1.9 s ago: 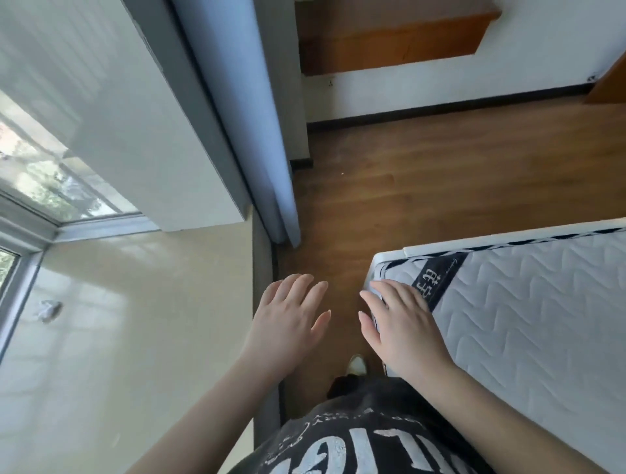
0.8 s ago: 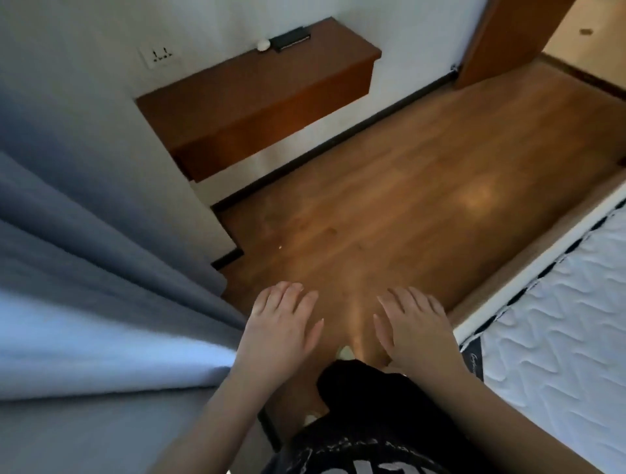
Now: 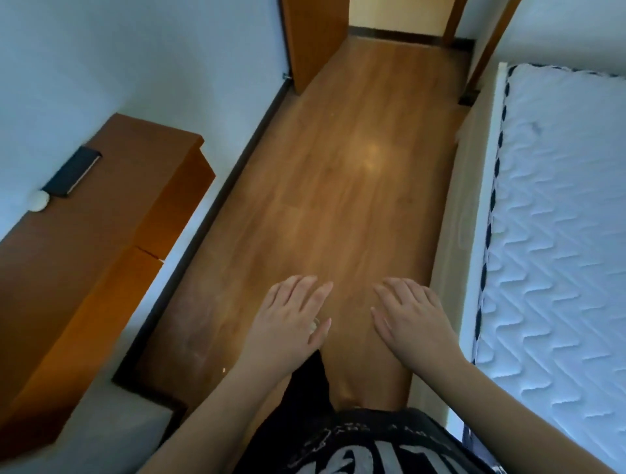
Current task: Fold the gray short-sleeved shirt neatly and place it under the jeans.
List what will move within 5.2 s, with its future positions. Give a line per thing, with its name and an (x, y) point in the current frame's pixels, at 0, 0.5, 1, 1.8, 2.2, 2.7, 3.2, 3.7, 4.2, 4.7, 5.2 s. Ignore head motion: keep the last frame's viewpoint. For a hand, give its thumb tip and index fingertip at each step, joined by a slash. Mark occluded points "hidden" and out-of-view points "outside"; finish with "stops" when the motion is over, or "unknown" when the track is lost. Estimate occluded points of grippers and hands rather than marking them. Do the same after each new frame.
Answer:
left hand: (327, 319)/(323, 289) (322, 153)/(324, 143) (361, 61)/(360, 61) outside outside outside outside outside outside outside outside
right hand: (377, 309)/(380, 292) (366, 172)/(374, 165) (394, 77)/(396, 84) outside outside outside outside outside outside outside outside

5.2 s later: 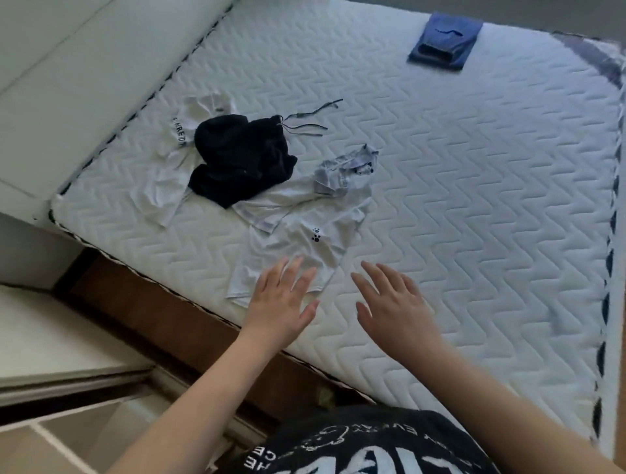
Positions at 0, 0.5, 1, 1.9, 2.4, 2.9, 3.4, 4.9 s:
gray short-sleeved shirt with plaid collar: (308, 223) (308, 223) (308, 223) (310, 223) (309, 221) (306, 202) (309, 187) (342, 160)
left hand: (314, 299)/(311, 265) (278, 290)/(275, 264) (242, 262)/(252, 243) (261, 282)/(261, 281) (261, 275)/(260, 278) (271, 245)/(274, 241) (289, 243)/(286, 241) (265, 191)/(273, 201)
right hand: (362, 306)/(361, 277) (328, 290)/(325, 267) (293, 258)/(298, 242) (304, 281)/(320, 278) (303, 287)/(317, 277) (282, 249)/(281, 236) (293, 181)/(277, 170) outside

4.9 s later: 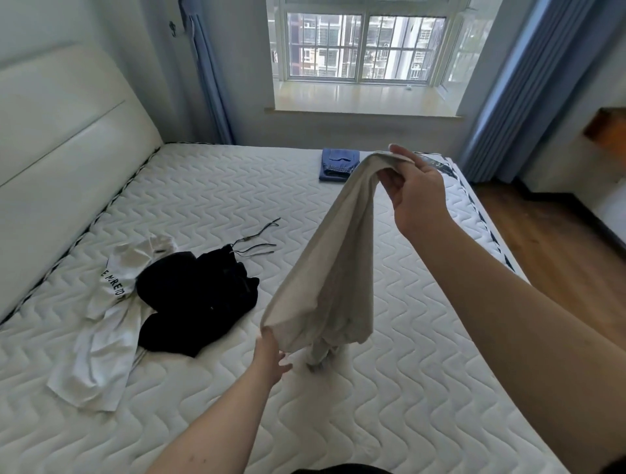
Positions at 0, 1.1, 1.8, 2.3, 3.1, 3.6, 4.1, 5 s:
gray short-sleeved shirt with plaid collar: (333, 274) (356, 316) (364, 220) (401, 129) (366, 306) (365, 341) (364, 356) (365, 352)
left hand: (272, 324)/(277, 332) (265, 272)/(274, 270) (325, 119)/(321, 122) (293, 49)/(294, 51) (269, 373)/(270, 374) (261, 446)/(258, 451) outside (296, 332)/(289, 326)
right hand: (393, 165)/(388, 152) (475, 298)/(466, 290) (491, 148)/(484, 146) (568, 89)/(566, 85) (465, 395)/(462, 395) outside outside (371, 351)/(374, 339)

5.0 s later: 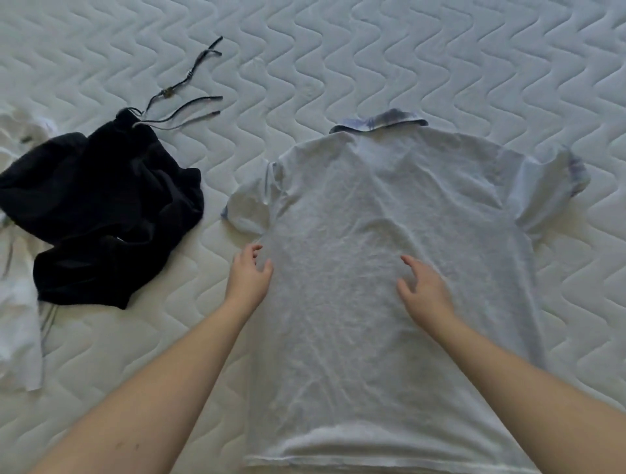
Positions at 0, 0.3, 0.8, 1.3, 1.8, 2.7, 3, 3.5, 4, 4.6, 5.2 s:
gray short-sleeved shirt with plaid collar: (386, 279) (386, 279) (385, 262) (381, 259) (389, 260) (379, 255) (378, 253) (390, 257) (386, 254) (374, 250) (379, 264)
left hand: (269, 260)/(259, 248) (257, 199)/(234, 182) (248, 200)/(248, 195) (240, 220)/(247, 229) (263, 202)/(263, 195) (221, 209)/(220, 208) (194, 218)/(199, 231) (256, 191)/(245, 172) (239, 170)/(229, 180) (203, 164)/(200, 177) (235, 198)/(228, 173)
right hand: (399, 283)/(403, 258) (341, 245)/(342, 219) (269, 199)/(269, 174) (278, 184)/(278, 167) (275, 194)/(279, 174) (273, 191)/(271, 176) (277, 203)/(270, 201) (307, 160)/(301, 137) (306, 147)/(303, 127) (247, 233)/(251, 206) (300, 212)/(302, 189)

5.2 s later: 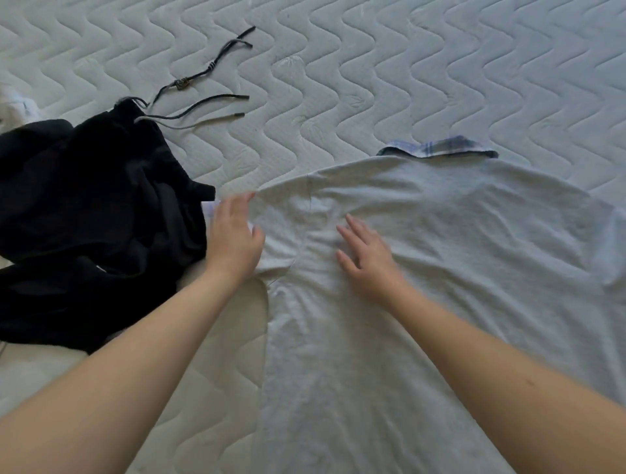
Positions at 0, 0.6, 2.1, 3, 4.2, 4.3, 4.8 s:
gray short-sleeved shirt with plaid collar: (430, 318) (430, 318) (499, 331) (505, 320) (472, 310) (453, 309) (449, 310)
left hand: (256, 225)/(251, 192) (479, 274)/(483, 240) outside outside (525, 183)/(521, 173) (534, 183)/(526, 171) (538, 175)/(556, 155)
right hand: (337, 250)/(339, 220) (559, 264)/(568, 242) outside outside outside outside (594, 191)/(592, 186)

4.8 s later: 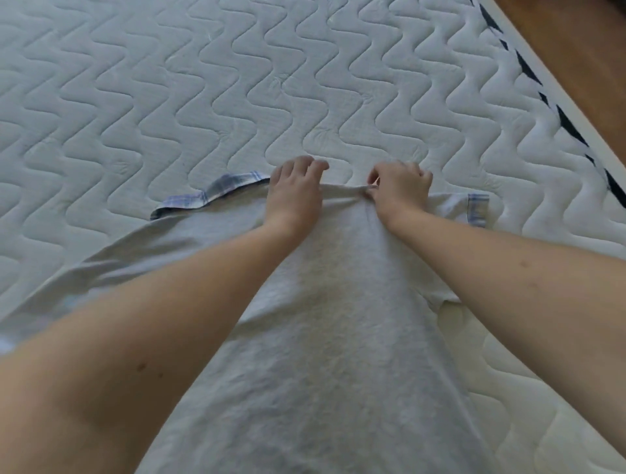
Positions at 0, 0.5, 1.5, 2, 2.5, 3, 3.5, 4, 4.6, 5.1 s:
gray short-sleeved shirt with plaid collar: (279, 357) (266, 369) (266, 369) (266, 369) (266, 369) (266, 369) (264, 387) (254, 409) (261, 396) (263, 396)
left hand: (309, 188)/(319, 163) (254, 247)/(246, 214) (132, 270)/(116, 240) (189, 280)/(178, 241) (246, 438)/(239, 391) outside outside outside outside outside
right hand: (373, 183)/(372, 178) (263, 246)/(264, 211) (250, 233)/(259, 200) (245, 275)/(248, 235) (270, 426)/(268, 379) outside outside outside outside outside

